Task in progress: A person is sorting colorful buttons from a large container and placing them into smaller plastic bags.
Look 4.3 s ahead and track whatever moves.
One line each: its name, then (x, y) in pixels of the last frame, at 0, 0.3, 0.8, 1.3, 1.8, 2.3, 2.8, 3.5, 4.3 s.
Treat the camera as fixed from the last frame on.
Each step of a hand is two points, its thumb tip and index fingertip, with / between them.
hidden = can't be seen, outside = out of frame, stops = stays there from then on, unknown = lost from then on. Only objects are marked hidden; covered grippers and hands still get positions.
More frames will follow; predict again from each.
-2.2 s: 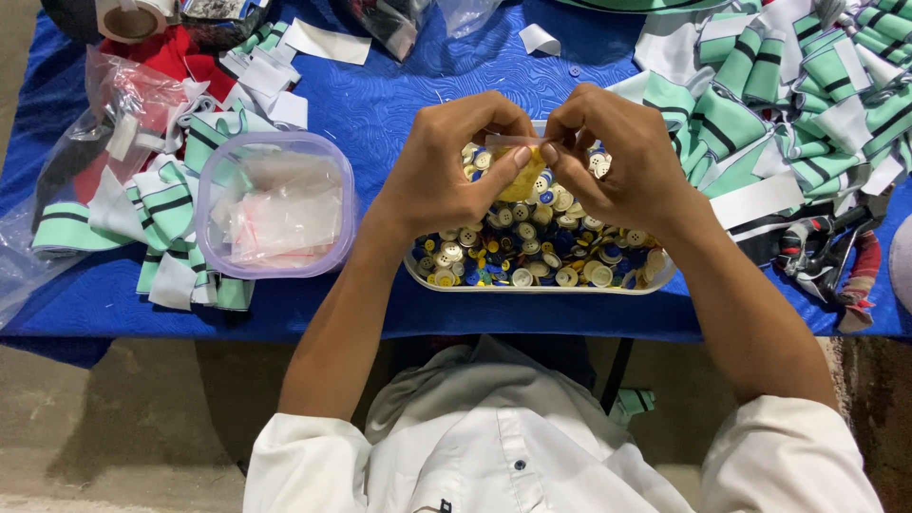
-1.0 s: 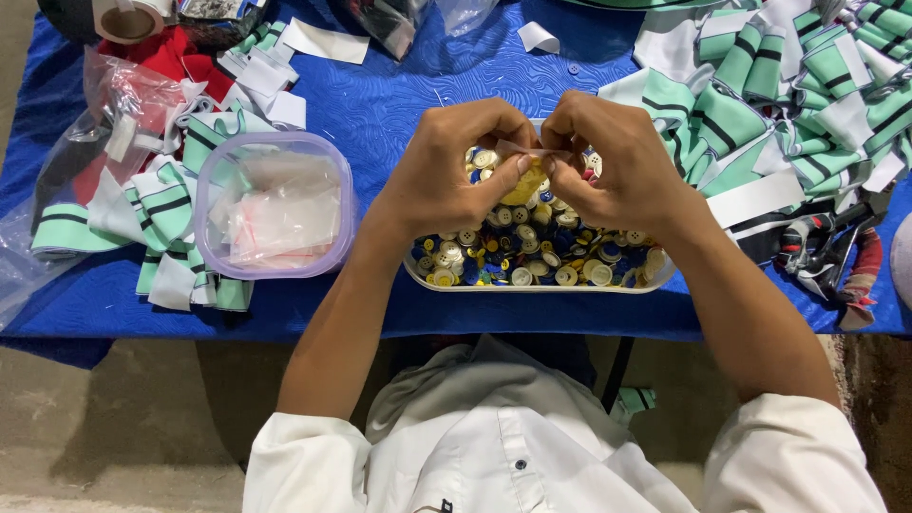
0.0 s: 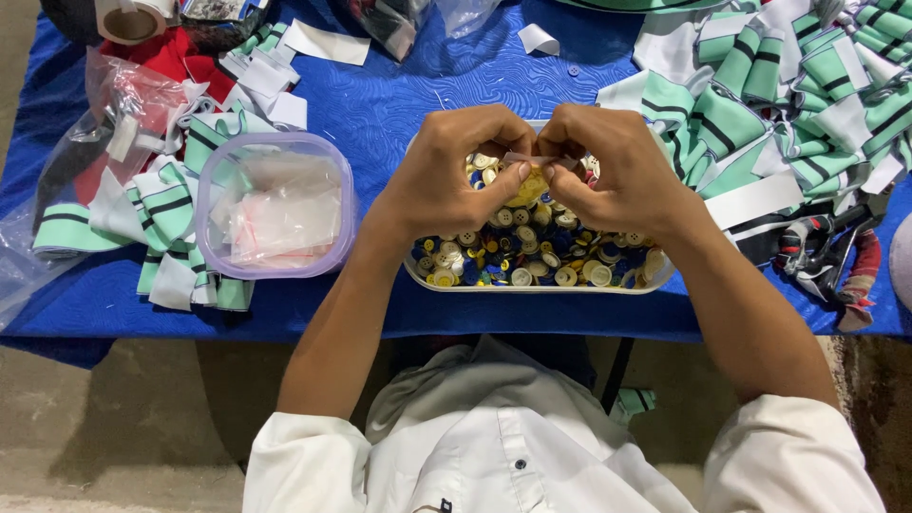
small zip bag of yellow buttons: (527, 182) (528, 184) (526, 183) (524, 182) (519, 177) (519, 173) (518, 153) (513, 164) (546, 66)
left hand: (525, 165)/(532, 160) (530, 165)/(537, 158) (527, 159)/(540, 152) (530, 154)/(544, 147) (537, 160)/(543, 140) (532, 143)/(529, 135) (525, 130)/(521, 125) (522, 131)/(521, 127) (463, 93)/(467, 83)
right hand: (550, 165)/(544, 161) (546, 165)/(545, 160) (545, 162)/(540, 153) (545, 162)/(541, 151) (539, 149)/(550, 140) (541, 145)/(556, 145) (543, 138)/(559, 132) (547, 142)/(561, 137) (598, 29)/(602, 21)

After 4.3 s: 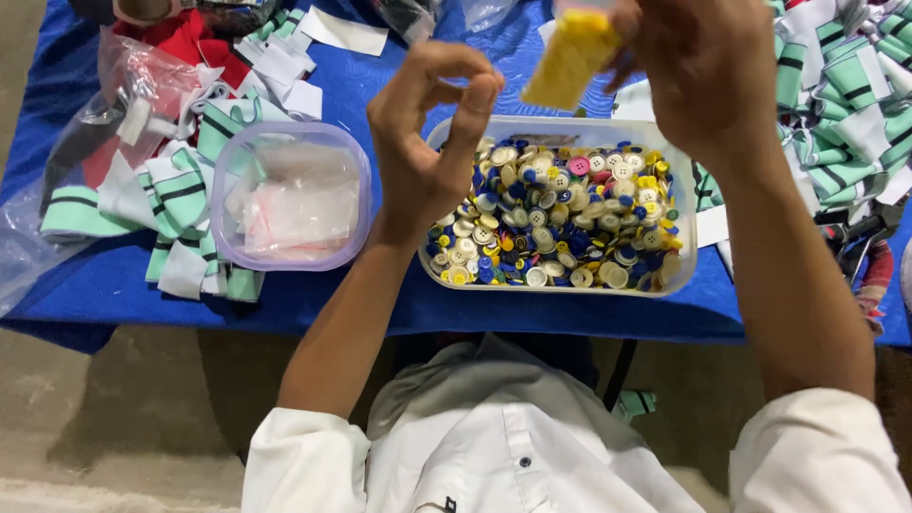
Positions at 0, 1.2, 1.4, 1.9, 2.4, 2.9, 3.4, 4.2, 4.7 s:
small zip bag of yellow buttons: (570, 60) (517, 62) stops
small clear zip bag: hidden hidden (296, 187) (298, 194) (290, 185) (487, 161) (562, 129) (550, 131) (547, 151)
left hand: (486, 85)/(489, 75) (288, 231)/(255, 172) (264, 214)/(259, 199) (254, 200)/(253, 189) (236, 182)/(236, 177) (449, 180)/(461, 150) (572, 165)/(581, 57) (578, 137)/(551, 125) (552, 176)/(557, 137)
right hand: (621, 24)/(624, 17) (561, 174)/(542, 150) (559, 173)/(542, 144) (557, 176)/(539, 143) (560, 177)/(542, 144) (577, 167)/(557, 123) (591, 136)/(605, 122) (585, 154)/(606, 89) (574, 170)/(578, 148)

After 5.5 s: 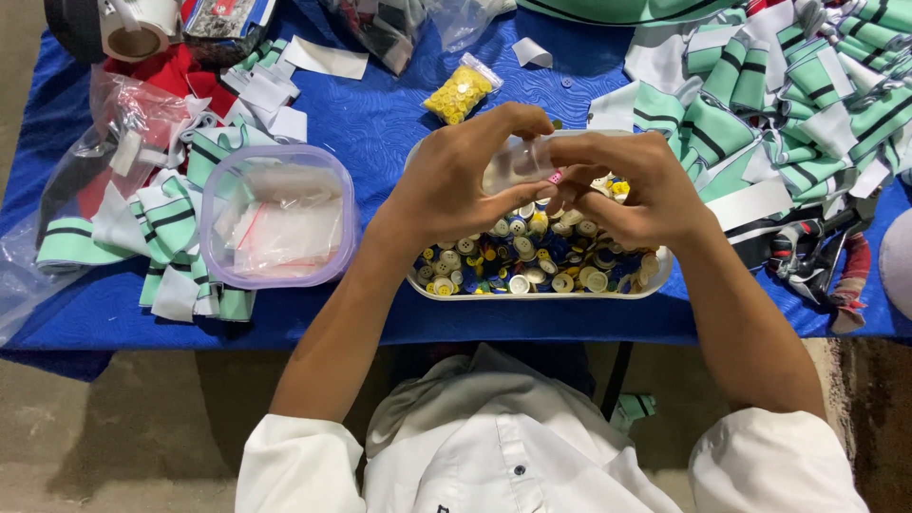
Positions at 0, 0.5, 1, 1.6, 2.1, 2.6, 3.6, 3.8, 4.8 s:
small clear zip bag: (517, 162) (523, 137) (516, 136) (512, 133) (519, 126) (519, 142) (509, 143) stops
left hand: (549, 187)/(555, 126) (488, 93)/(490, 74) (485, 85)/(485, 74) (462, 74)/(468, 56) (466, 74)/(469, 72) (449, 72)/(454, 58) (542, 163)/(522, 105) (545, 165)/(524, 111) (547, 172)/(530, 111)
right hand: (567, 185)/(535, 155) (571, 187)/(542, 142) (573, 185)/(537, 145) (558, 188)/(547, 148) (566, 179)/(545, 136) (595, 166)/(553, 140) (530, 243)/(503, 221) (536, 210)/(520, 193) (541, 227)/(525, 231)

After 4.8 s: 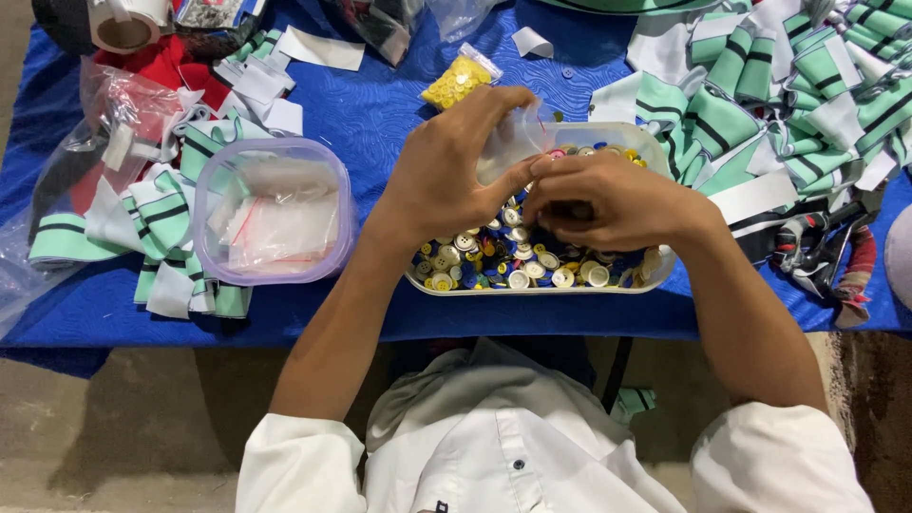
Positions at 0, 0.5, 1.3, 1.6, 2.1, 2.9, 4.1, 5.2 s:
small clear zip bag: (513, 141) (516, 147) (501, 129) (504, 134) (502, 135) (518, 156) (518, 161) (514, 138)
left hand: (549, 165)/(531, 102) (546, 163)/(530, 111) (522, 140)/(530, 108) (540, 151)/(531, 109) (537, 148)/(519, 120) (549, 178)/(539, 145) (553, 192)/(541, 143) (545, 161)/(534, 119)
right hand: (542, 221)/(526, 225) (565, 149)/(560, 143) (566, 130)/(571, 97) (559, 187)/(544, 192) (570, 231)/(554, 223) (550, 187)/(548, 186) (575, 146)/(563, 138) (539, 237)/(515, 218)

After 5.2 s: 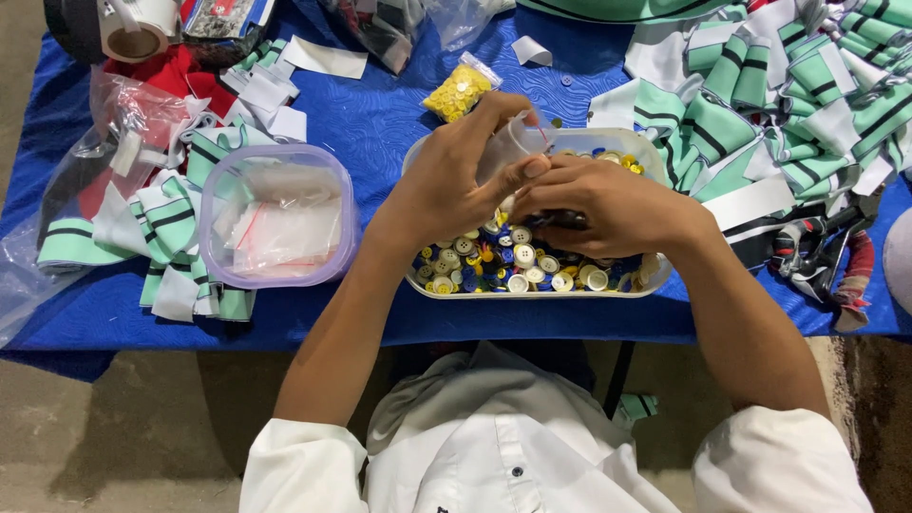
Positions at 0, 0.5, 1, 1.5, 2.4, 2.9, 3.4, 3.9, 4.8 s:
small clear zip bag: (513, 144) (509, 146) (513, 154) (522, 166) (512, 146) (515, 148) stops
left hand: (544, 166)/(532, 126) (539, 163)/(529, 134) (550, 175)/(531, 140) (551, 196)/(537, 148) (544, 169)/(530, 127) (547, 166)/(531, 130) (546, 167)/(529, 125) (548, 175)/(528, 126) (550, 176)/(529, 128)
right hand: (539, 241)/(515, 222) (541, 212)/(529, 197) (566, 175)/(557, 174) (566, 157)/(558, 148) (536, 224)/(521, 185) (550, 188)/(540, 181) (570, 139)/(535, 130) (564, 188)/(533, 146) (573, 171)/(541, 149)

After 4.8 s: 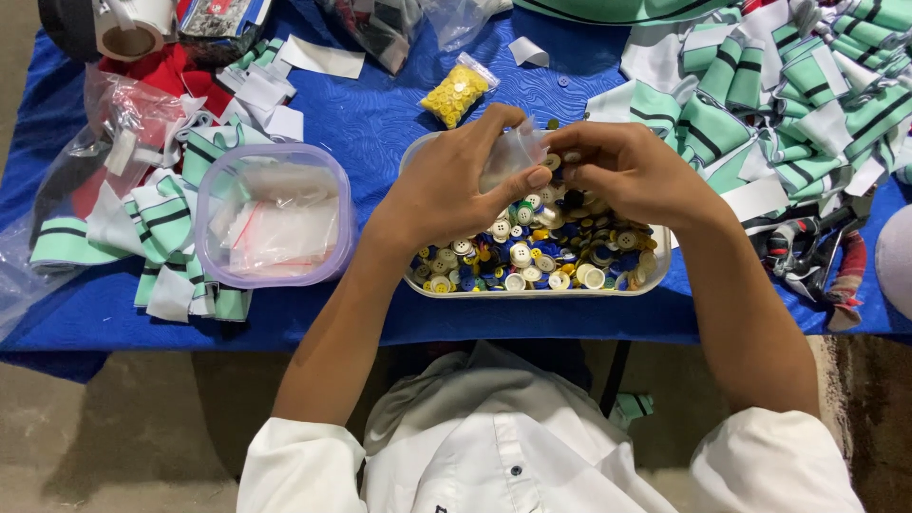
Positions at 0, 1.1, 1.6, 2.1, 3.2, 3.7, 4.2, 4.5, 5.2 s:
left hand: (546, 178)/(525, 130) (547, 178)/(521, 141) (547, 198)/(525, 150) (550, 199)/(527, 152) (549, 190)/(533, 157) (549, 188)/(538, 153) (543, 176)/(528, 142) (542, 172)/(526, 126) (537, 161)/(524, 116)
right hand: (568, 173)/(536, 150) (574, 142)/(564, 124) (560, 171)/(554, 135) (558, 168)/(559, 144) (554, 180)/(539, 161) (565, 166)/(557, 145) (562, 181)/(549, 185) (557, 184)/(544, 185) (534, 203)/(520, 186)

